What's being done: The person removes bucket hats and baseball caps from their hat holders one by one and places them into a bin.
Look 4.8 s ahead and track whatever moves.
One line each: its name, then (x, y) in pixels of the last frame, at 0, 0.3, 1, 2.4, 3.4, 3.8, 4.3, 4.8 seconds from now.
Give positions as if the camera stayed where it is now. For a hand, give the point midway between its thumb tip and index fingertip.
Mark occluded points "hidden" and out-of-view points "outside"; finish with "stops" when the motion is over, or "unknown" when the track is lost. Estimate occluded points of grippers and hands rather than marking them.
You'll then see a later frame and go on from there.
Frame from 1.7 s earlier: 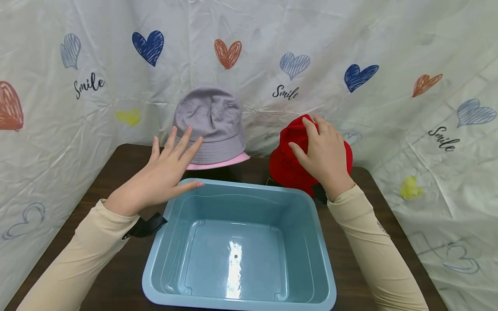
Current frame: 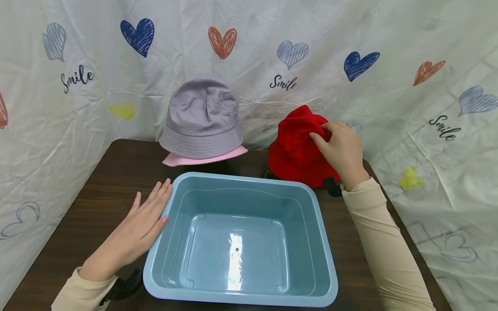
light blue plastic bin: (240, 241) (244, 240) (252, 239) stops
left hand: (176, 201) (181, 201) (188, 200) unknown
right hand: (324, 131) (324, 132) (322, 132) (325, 130) (330, 127) (325, 140) (319, 144) (318, 155)

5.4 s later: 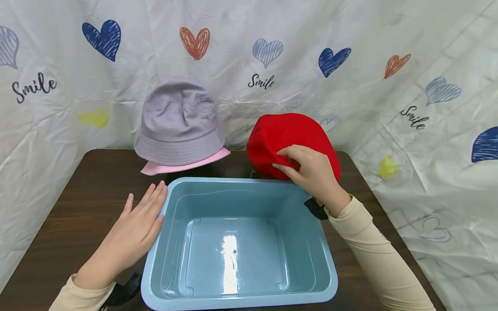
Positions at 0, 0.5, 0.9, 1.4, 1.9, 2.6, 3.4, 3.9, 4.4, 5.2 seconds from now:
bright red bucket hat: (292, 144) (290, 150) (288, 153) (290, 156) (293, 161) (278, 168) (272, 182) (262, 193) (249, 203) (224, 246)
right hand: (284, 162) (282, 174) (281, 181) (281, 185) (279, 196) (269, 208) (271, 225) (266, 243) (257, 260) (246, 285)

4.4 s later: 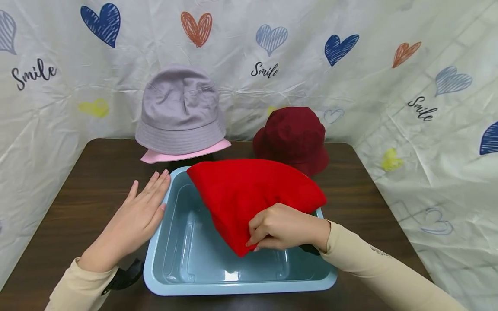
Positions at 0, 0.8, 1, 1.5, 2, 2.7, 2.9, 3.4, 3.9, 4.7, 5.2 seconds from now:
bright red bucket hat: (251, 195) (225, 237) (227, 245) (232, 244) stops
right hand: (257, 251) (246, 274) (228, 243) (212, 245) (245, 238) (246, 238) (240, 229) (244, 218) (254, 203) (276, 170) (289, 157)

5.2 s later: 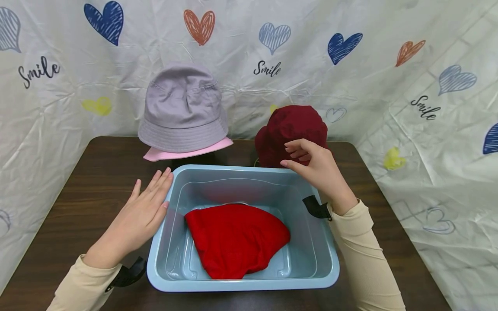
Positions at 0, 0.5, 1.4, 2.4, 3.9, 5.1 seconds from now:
right hand: (292, 156) (302, 147) (312, 135) (311, 119) (308, 119) (319, 105)

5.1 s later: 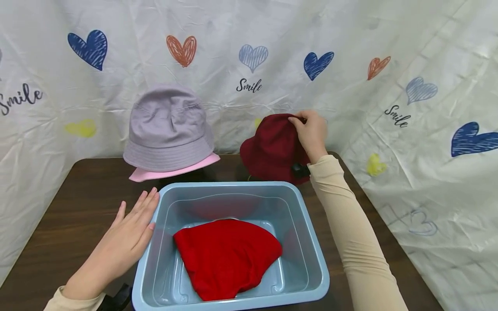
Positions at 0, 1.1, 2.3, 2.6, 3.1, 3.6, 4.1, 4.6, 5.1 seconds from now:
maroon bucket hat: (276, 149) (288, 142) (284, 145) (281, 148) (279, 147) (276, 150) (277, 153) (269, 164) (264, 172)
right hand: (298, 117) (303, 120) (303, 130) (298, 140) (292, 155) (280, 171) (274, 185) (263, 206) (261, 220)

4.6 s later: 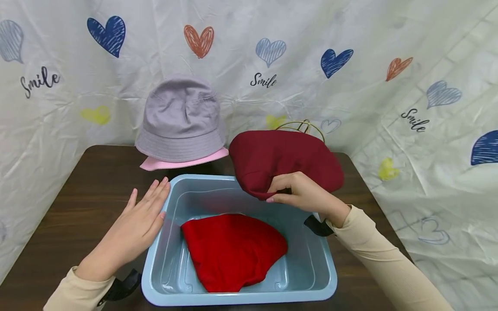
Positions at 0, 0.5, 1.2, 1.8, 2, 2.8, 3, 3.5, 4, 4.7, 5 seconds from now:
maroon bucket hat: (283, 162) (278, 170) (268, 177) (248, 194) (237, 205) (230, 231) (229, 233) (227, 240) stops
right hand: (275, 203) (273, 218) (270, 227) (256, 249) (247, 256) (239, 282) (234, 279) (217, 240) (208, 255) (219, 244) (239, 249)

